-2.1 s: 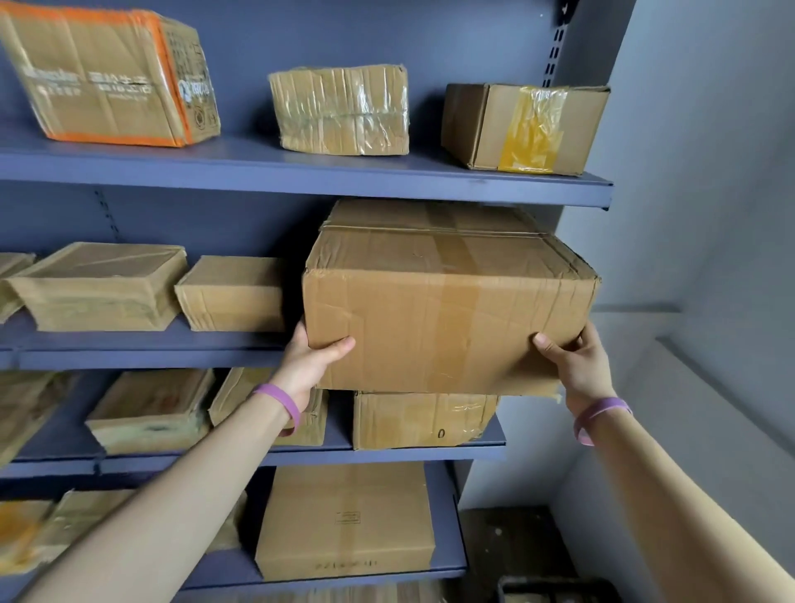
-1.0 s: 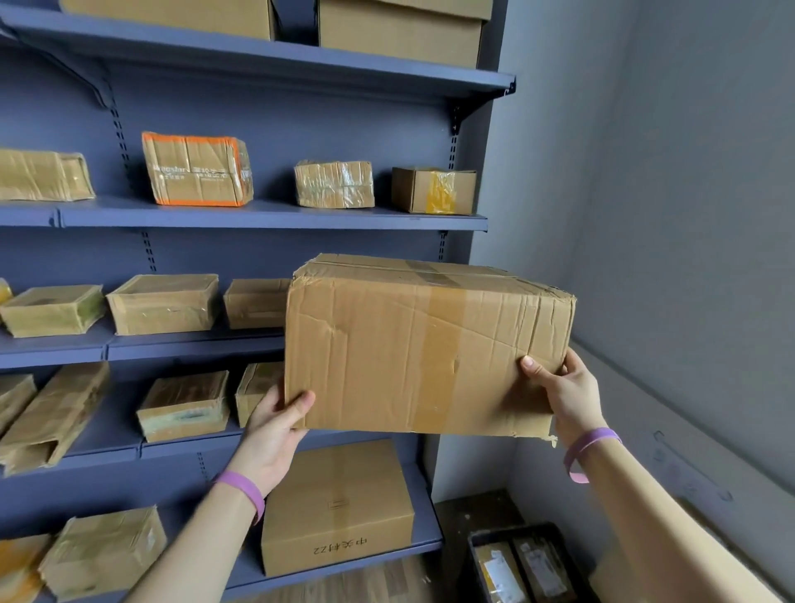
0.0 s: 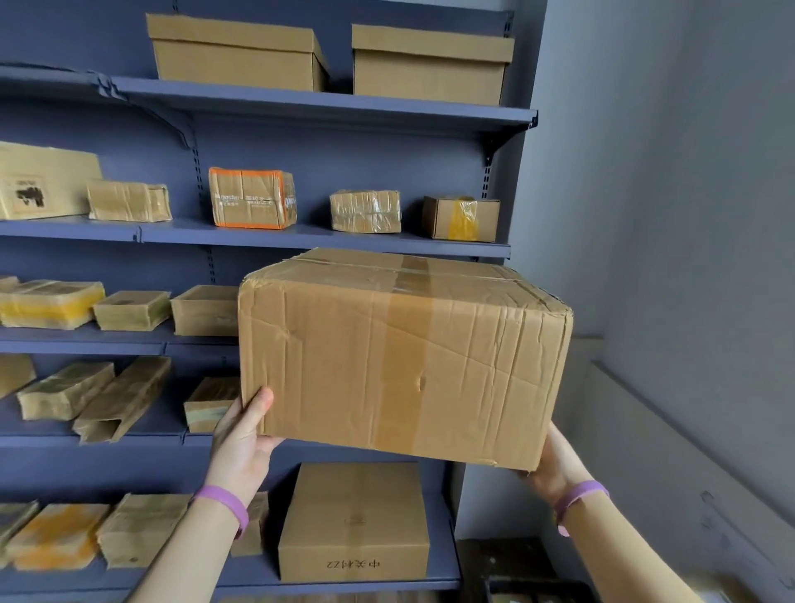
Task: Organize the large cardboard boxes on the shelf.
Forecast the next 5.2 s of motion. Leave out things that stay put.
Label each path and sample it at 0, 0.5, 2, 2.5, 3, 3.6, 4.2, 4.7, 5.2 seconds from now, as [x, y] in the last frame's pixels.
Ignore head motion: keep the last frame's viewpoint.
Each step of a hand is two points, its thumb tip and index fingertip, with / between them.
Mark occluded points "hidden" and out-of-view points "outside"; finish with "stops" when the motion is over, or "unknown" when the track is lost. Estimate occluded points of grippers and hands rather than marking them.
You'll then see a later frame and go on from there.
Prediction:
large brown taped cardboard box: [404, 357] [391, 350] [394, 336] [395, 327] [391, 319] [363, 322] [351, 333] [383, 318] [390, 323]
left hand: [271, 388]/[271, 377] [257, 376]/[261, 362] [275, 344]/[315, 347] [280, 365]/[318, 362] [263, 362]/[301, 353] [323, 363]/[348, 356] [255, 373]/[295, 366] [286, 365]/[327, 358] [258, 395]/[282, 380]
right hand: [511, 406]/[499, 412] [511, 397]/[492, 395] [496, 357]/[455, 347] [471, 357]/[446, 354] [480, 358]/[468, 354] [447, 376]/[471, 353] [474, 346]/[432, 346] [443, 352]/[423, 345] [503, 346]/[492, 358]

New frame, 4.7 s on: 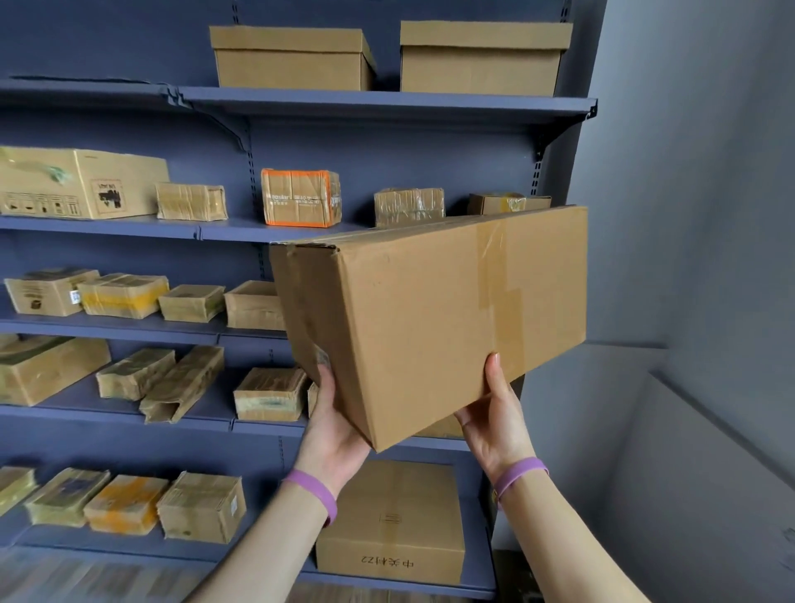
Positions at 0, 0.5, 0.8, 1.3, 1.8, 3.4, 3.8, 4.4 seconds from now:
large brown taped cardboard box: [425, 317] [432, 323] [428, 317] [404, 327] [375, 331] [393, 330] [399, 322] [407, 344]
left hand: [328, 361]/[367, 355] [301, 388]/[324, 375] [304, 367]/[326, 360] [359, 366]/[375, 373] [294, 363]/[328, 363] [353, 369]/[375, 370] [336, 375]/[370, 367] [246, 370]/[266, 360]
right hand: [487, 355]/[466, 347] [553, 352]/[539, 364] [548, 358]/[546, 358] [514, 374]/[533, 360] [552, 375]/[494, 374] [512, 384]/[491, 385] [522, 388]/[509, 395] [533, 397]/[516, 412]

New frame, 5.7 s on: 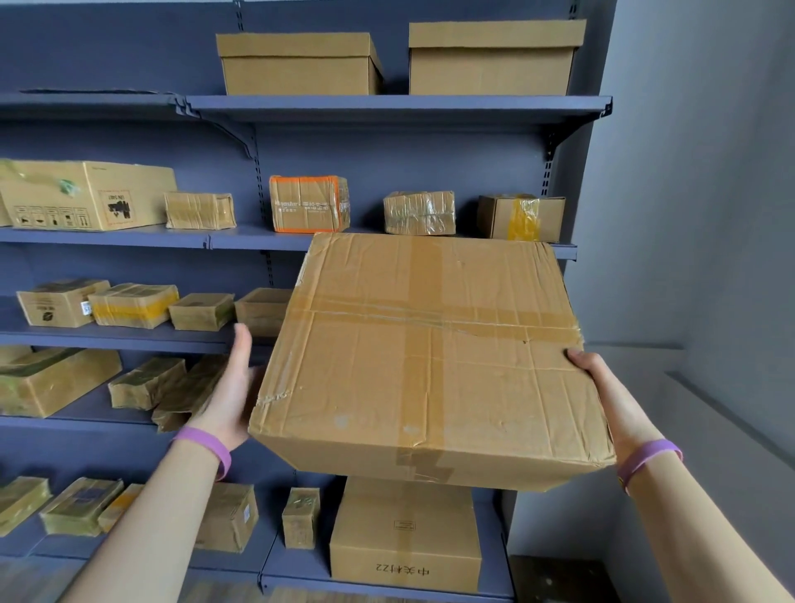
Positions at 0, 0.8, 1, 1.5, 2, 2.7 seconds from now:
large brown taped cardboard box: [429, 358] [428, 385] [426, 388] [422, 381] [416, 362] [423, 377]
left hand: [253, 323]/[293, 358] [305, 392]/[313, 352] [310, 347]/[319, 342] [287, 286]/[298, 323] [292, 336]/[305, 337] [294, 335]/[311, 349]
right hand: [569, 349]/[542, 360] [532, 353]/[534, 350] [534, 364]/[532, 358] [520, 400]/[528, 370] [590, 327]/[529, 337] [517, 367]/[532, 352]

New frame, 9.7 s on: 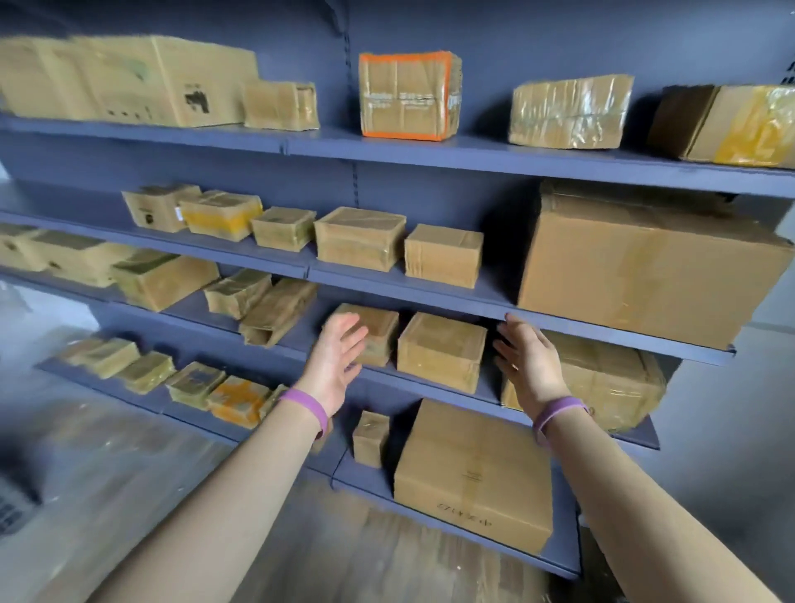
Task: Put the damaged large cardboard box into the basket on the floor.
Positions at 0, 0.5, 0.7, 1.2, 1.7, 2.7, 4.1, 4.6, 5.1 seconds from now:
PICO cardboard box with UN 3481 label: [17, 246] [17, 246] [17, 246] [17, 246] [17, 246] [17, 246] outside [1, 248] outside
left hand: [347, 315]/[362, 312] [187, 305]/[210, 304] [182, 284]/[202, 282] [132, 242]/[150, 246] [60, 224]/[76, 229] outside outside outside outside
right hand: [508, 322]/[500, 316] [318, 295]/[319, 287] [286, 275]/[291, 270] [204, 244]/[209, 244] [119, 234]/[126, 233] [13, 237]/[22, 239] [22, 244]/[29, 251] [25, 247]/[21, 250] [1, 239]/[8, 240]

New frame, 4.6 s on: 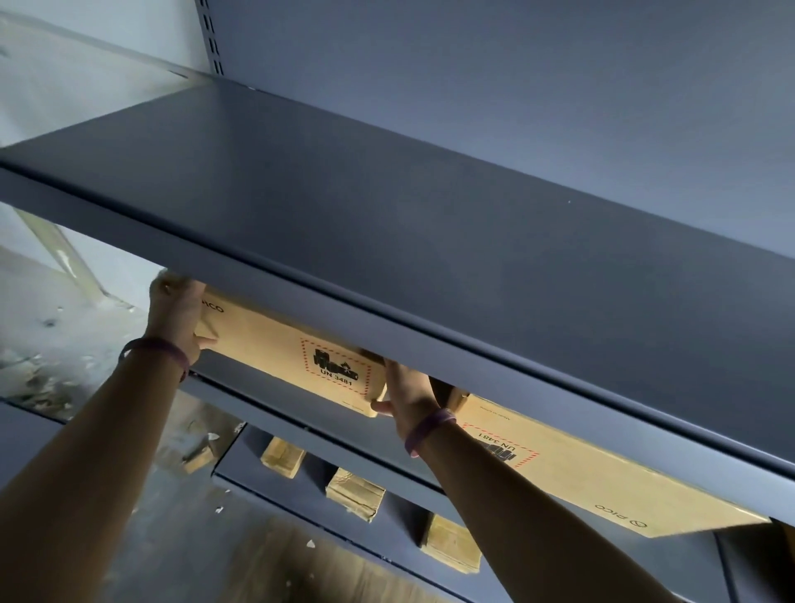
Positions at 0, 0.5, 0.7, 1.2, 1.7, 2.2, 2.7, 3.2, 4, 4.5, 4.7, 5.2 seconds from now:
PICO cardboard box with UN 3481 label: [276, 344] [261, 375] [232, 413] outside outside hidden hidden hidden hidden hidden hidden hidden
left hand: [205, 286]/[181, 275] [155, 338]/[130, 345] [89, 411]/[57, 418] outside unknown
right hand: [378, 365]/[364, 374] [376, 387]/[373, 373] [374, 446]/[378, 409] outside outside unknown

